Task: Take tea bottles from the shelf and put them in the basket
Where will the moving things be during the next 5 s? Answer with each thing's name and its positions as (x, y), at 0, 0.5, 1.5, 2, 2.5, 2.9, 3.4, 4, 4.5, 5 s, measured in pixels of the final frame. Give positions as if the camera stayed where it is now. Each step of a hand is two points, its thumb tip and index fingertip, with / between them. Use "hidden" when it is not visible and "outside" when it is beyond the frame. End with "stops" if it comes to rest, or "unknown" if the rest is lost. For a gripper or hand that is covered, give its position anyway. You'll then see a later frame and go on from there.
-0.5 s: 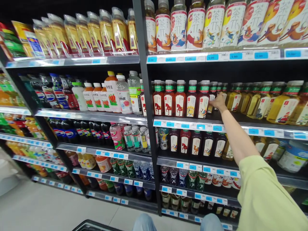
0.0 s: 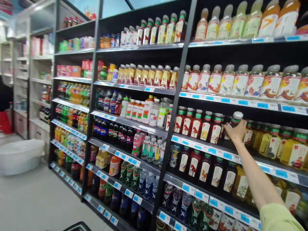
dark red tea bottle with peacock label: (232, 127) (228, 147) (183, 219) (177, 223) outside outside outside outside outside hidden
right hand: (225, 124)/(236, 120) (220, 139)/(225, 136) (181, 181)/(179, 189) (181, 181)/(182, 187) (184, 184)/(193, 190) outside/(173, 215) outside outside outside outside

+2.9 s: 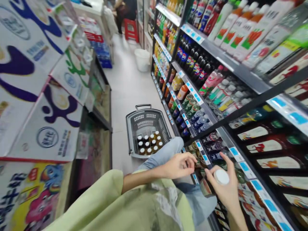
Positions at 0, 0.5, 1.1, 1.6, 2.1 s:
dark red tea bottle with peacock label: (219, 182) (167, 173) (168, 167) (162, 155) hidden
left hand: (196, 173)/(197, 168) (173, 164)/(178, 164) (166, 163)/(170, 162) (157, 147)/(161, 145) unknown
right hand: (206, 170)/(218, 153) (162, 163)/(168, 145) (162, 166)/(164, 166) (159, 150)/(158, 148) (163, 155)/(160, 154)

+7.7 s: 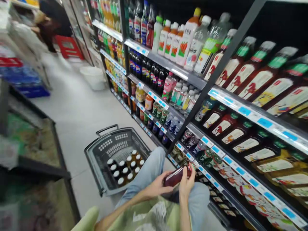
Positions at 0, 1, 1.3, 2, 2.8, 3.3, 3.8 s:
dark red tea bottle: (176, 176) (175, 178) (173, 177) (153, 176) (112, 150) (112, 158) (112, 159)
right hand: (186, 168)/(190, 164) (184, 166)/(189, 170) (181, 166)/(186, 168) (149, 178)/(150, 172) (144, 179)/(140, 177) (145, 175)/(142, 173) (147, 174)/(143, 177)

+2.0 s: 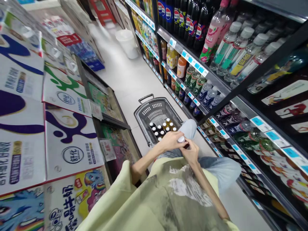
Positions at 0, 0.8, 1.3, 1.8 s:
dark red tea bottle: (184, 143) (149, 114) (150, 119) (150, 120)
left hand: (187, 141)/(182, 141) (150, 115)/(150, 112) (149, 119)/(147, 118) (150, 120)/(150, 119)
right hand: (181, 144)/(182, 138) (175, 141)/(172, 138) (176, 139)/(174, 136) (178, 138)/(175, 139)

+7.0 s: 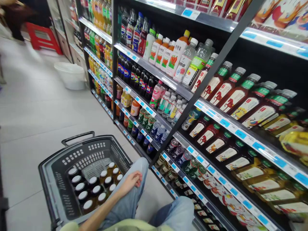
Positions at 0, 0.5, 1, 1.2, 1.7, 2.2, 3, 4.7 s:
yellow tea bottle: hidden (174, 206) (168, 207) (165, 218) (165, 217) (168, 208) (164, 208) (158, 216)
left hand: (143, 175)/(142, 177) (159, 197)/(163, 209) outside/(164, 207) outside/(164, 217) outside/(164, 217) outside/(162, 202) (147, 204)/(154, 221) (148, 225)/(158, 223)

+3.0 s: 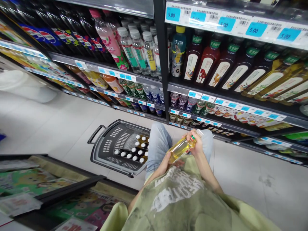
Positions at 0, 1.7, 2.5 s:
yellow tea bottle: (183, 147) (180, 153) (176, 151)
left hand: (170, 150)/(181, 154) (175, 161)/(184, 154) (170, 147)/(181, 153)
right hand: (192, 132)/(192, 136) (186, 134)/(181, 133) (180, 134)/(178, 132)

